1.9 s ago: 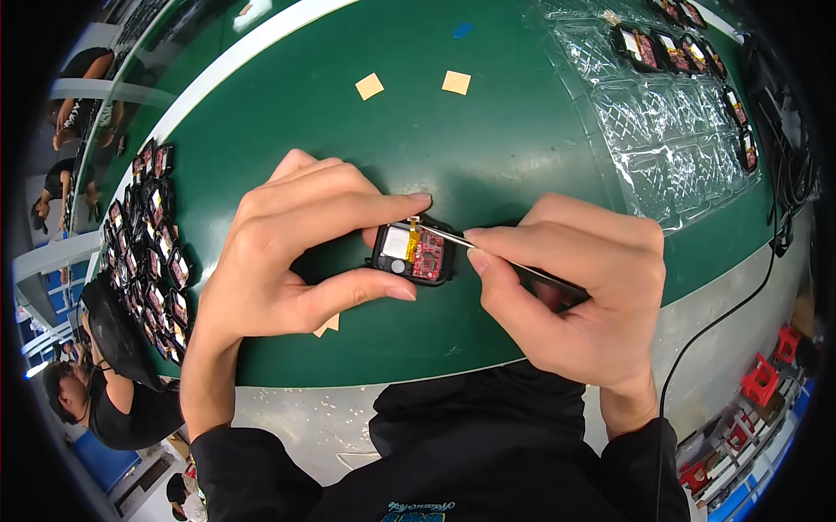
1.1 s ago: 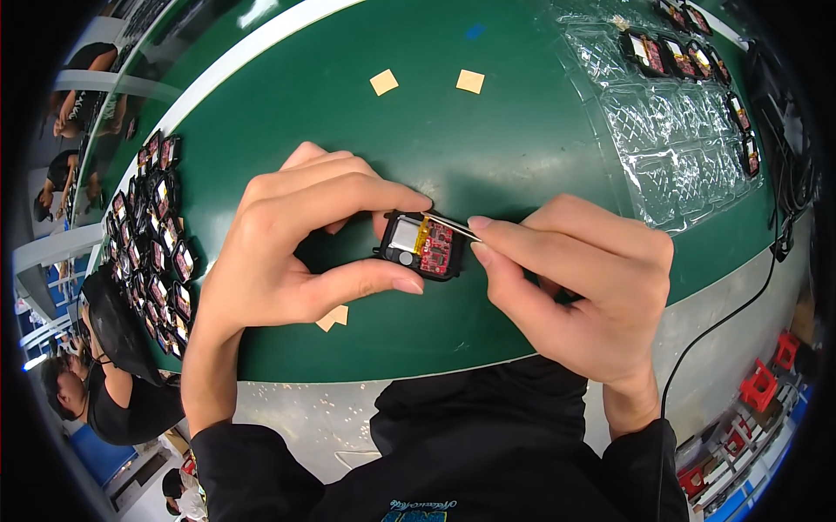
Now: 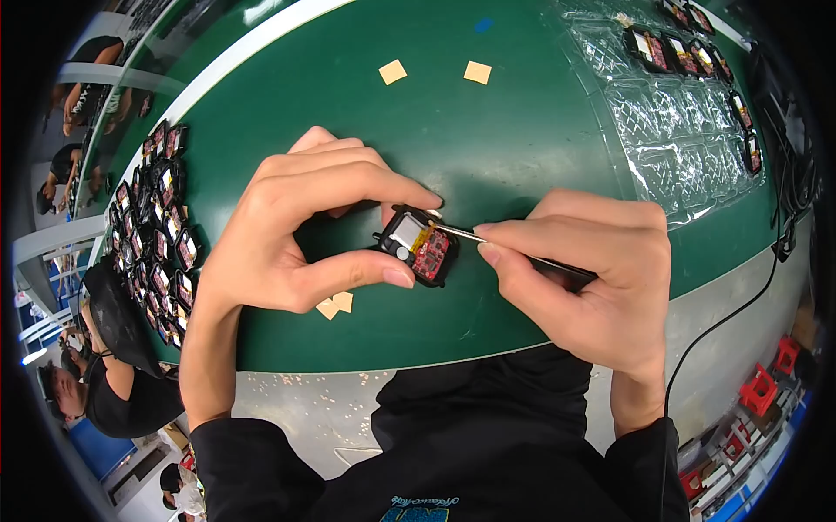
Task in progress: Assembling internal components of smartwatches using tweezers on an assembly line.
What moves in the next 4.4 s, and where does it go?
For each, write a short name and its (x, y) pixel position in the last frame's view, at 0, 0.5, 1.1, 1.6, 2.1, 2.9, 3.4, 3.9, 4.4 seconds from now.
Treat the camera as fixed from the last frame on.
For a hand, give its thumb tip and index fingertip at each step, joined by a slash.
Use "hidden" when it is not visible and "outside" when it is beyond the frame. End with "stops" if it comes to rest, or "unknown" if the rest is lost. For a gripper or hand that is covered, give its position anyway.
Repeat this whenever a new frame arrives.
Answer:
metal tweezers: (513, 252) (515, 255) (518, 264) (526, 238) (492, 222) (525, 212) (507, 210) (512, 209) (537, 240)
open black smartwatch with red circuit board: (418, 245) (417, 251) (413, 255) (417, 243) (412, 60) outside stops
open black smartwatch with red circuit board: (145, 106) (145, 106) (145, 106) (145, 106) (145, 106) (145, 106) (149, 43) (206, 57) (350, 116)
left hand: (408, 310)/(413, 205) (408, 307)/(410, 219) (400, 306)/(410, 219) (403, 273)/(414, 205) (446, 120)/(438, 26) outside (231, 35)/(212, 41) (227, 55)/(217, 41) (362, 153)/(387, 67)
right hand: (506, 250)/(487, 235) (502, 252)/(483, 236) (512, 263)/(507, 252) (508, 233)/(501, 210) (496, 221)/(488, 206) (500, 217)/(495, 191) (495, 214)/(492, 188) (495, 216)/(490, 195) (499, 231)/(496, 203)

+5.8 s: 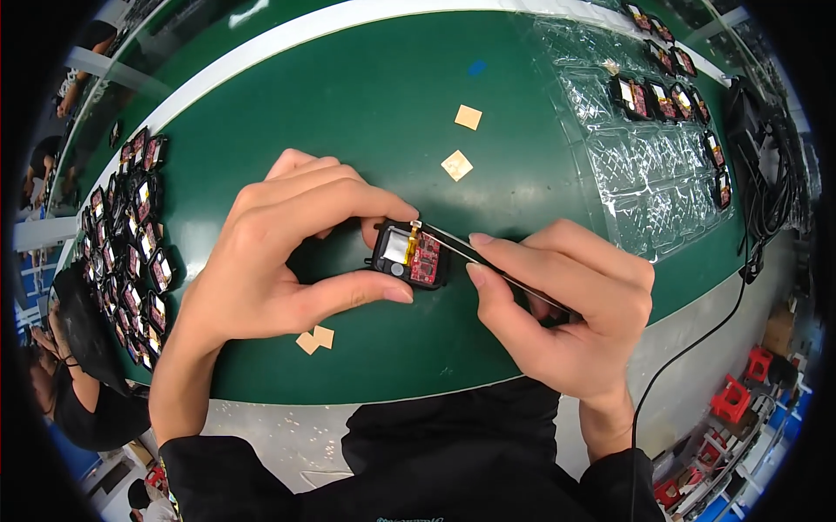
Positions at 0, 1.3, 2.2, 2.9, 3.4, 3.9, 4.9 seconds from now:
metal tweezers: (496, 270) (488, 274) (490, 281) (480, 281) (493, 290) (436, 343) (454, 318)
open black smartwatch with red circuit board: (410, 256) (402, 262) (399, 268) (394, 269) (396, 265) (552, 49) (699, 147)
open black smartwatch with red circuit board: (115, 132) (115, 132) (115, 132) (115, 132) (115, 132) (115, 132) (184, 67)
left hand: (393, 310)/(400, 211) (381, 323)/(391, 224) (379, 323)/(389, 235) (375, 322)/(385, 238) (381, 299)/(394, 229) (516, 93)/(509, 30) (203, 57)/(182, 64)
right hand: (488, 270)/(479, 241) (486, 275)/(471, 254) (486, 278)/(467, 260) (480, 277)/(462, 259) (477, 289)/(473, 269) (435, 359)/(420, 343) (444, 328)/(427, 308)

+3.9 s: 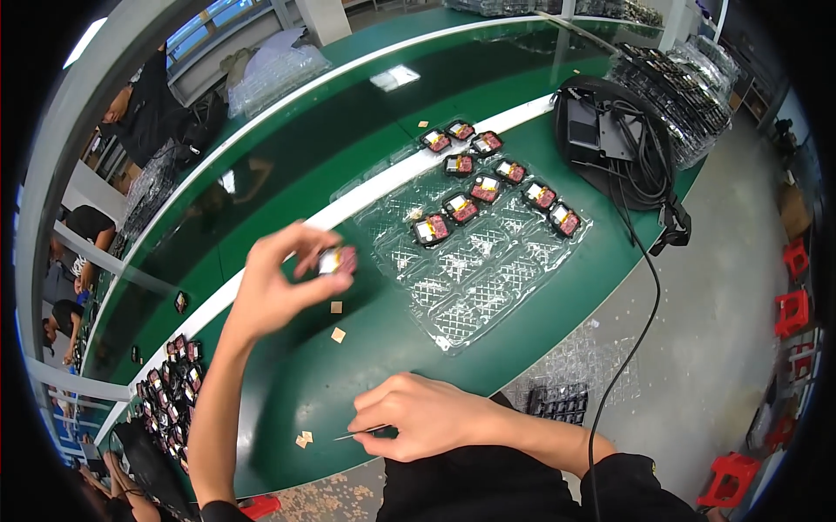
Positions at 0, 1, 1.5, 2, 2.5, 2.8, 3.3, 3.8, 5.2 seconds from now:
metal tweezers: (366, 431) (368, 414) (374, 408) (379, 394) (380, 384) (375, 382) (376, 378) (374, 382) (373, 385)
open black smartwatch with red circuit board: (337, 262) (511, 211) stops
open black smartwatch with red circuit board: (180, 301) (185, 290) (298, 359) (306, 352) (336, 387) (338, 388) (335, 387) (337, 384) (331, 394)
left hand: (347, 285)/(333, 246) (198, 283)/(185, 287) (318, 386)/(317, 332) (321, 381)/(281, 336) (338, 414)/(326, 368) (340, 417)/(325, 369) (336, 418)/(322, 367) (335, 414)/(321, 368) (326, 421)/(319, 378)
right hand: (365, 439)/(358, 433) (365, 421)/(352, 412) (367, 416)/(354, 407) (370, 398)/(359, 386) (376, 385)/(364, 377) (371, 382)/(359, 374) (373, 382)/(360, 374) (374, 380)/(353, 366) (369, 386)/(357, 379)

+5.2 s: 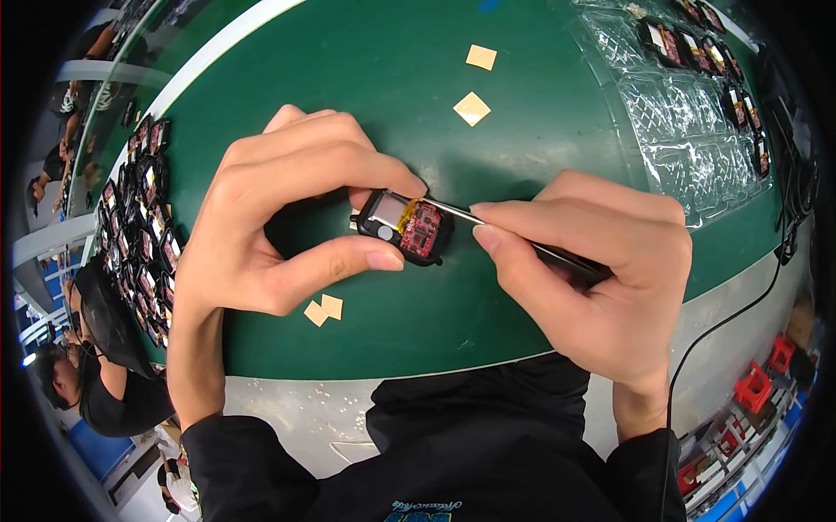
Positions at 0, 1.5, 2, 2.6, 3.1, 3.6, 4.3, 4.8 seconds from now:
metal tweezers: (516, 236) (503, 228) (478, 209) (520, 227) (512, 222) (528, 223) (525, 233) (527, 234)
open black smartwatch with red circuit board: (405, 226) (338, 170) (743, 155) (748, 165) stops
open black smartwatch with red circuit board: (129, 112) (129, 112) (129, 112) (129, 112) (129, 112) (129, 112) (379, 118) (394, 177)
left hand: (385, 282)/(391, 189) (350, 194)/(337, 123) (738, 177)/(751, 139) (274, 516)/outside outside (238, 260)/(212, 241) (355, 128)/(380, 89) (370, 230)/(388, 133)
right hand: (501, 233)/(487, 215) (494, 229)/(490, 198) (474, 220)/(462, 197) (501, 229)/(494, 204) (497, 220)/(493, 193) (512, 219)/(511, 191) (505, 228)/(504, 203) (510, 233)/(510, 203)

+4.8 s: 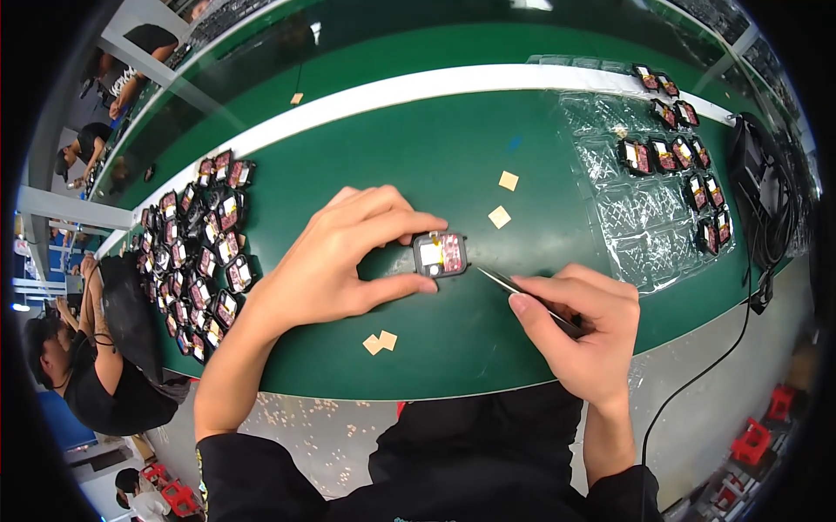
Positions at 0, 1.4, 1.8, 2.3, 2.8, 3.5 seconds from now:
metal tweezers: (529, 299) (527, 309) (518, 309) (519, 313) (519, 315) (528, 304)
open black smartwatch with red circuit board: (440, 254) (468, 289) (459, 294) (458, 301) (458, 302) (458, 293)
left hand: (418, 290)/(444, 223) (441, 336)/(454, 261) (432, 347)/(449, 268) (432, 356)/(448, 274) (436, 353)/(449, 285) (432, 331)/(452, 264)
right hand: (518, 298)/(519, 278) (518, 307)/(513, 285) (514, 307)/(506, 287) (515, 315)/(502, 300) (513, 314)/(502, 300) (523, 308)/(518, 294)

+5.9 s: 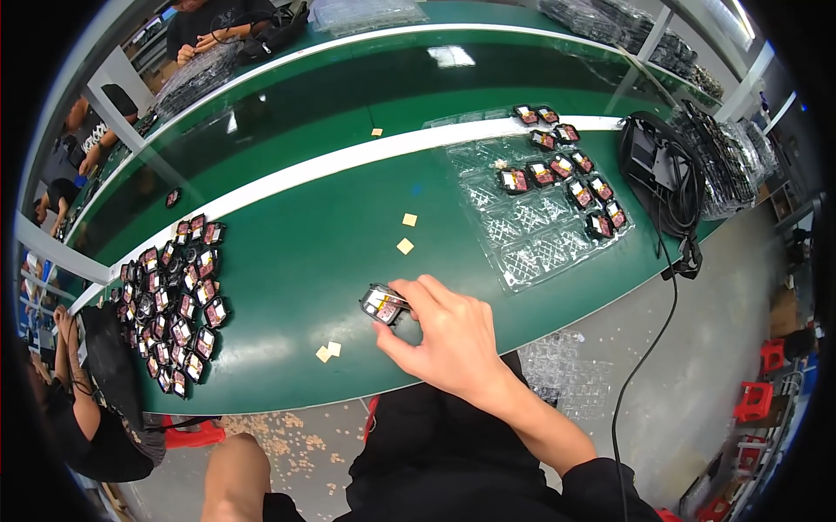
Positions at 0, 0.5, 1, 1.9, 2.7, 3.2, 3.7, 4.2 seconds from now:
metal tweezers: (396, 295) (394, 296) (402, 290) (523, 118) (443, 271) (444, 290) (434, 301) (434, 300)
open black smartwatch with red circuit board: (383, 305) (383, 305) (393, 300) (520, 118) (507, 126) (507, 126) (507, 126) hidden
open black smartwatch with red circuit board: (172, 197) (172, 197) (172, 197) (203, 179) (369, 274) (373, 280) (384, 302) (382, 298)
right hand: (386, 322)/(399, 291) (387, 322)/(397, 289) (391, 323)/(403, 291) (510, 126)/(527, 123) (433, 280)/(427, 266) (434, 292)/(429, 274) (431, 302)/(421, 292) (432, 301)/(420, 283)

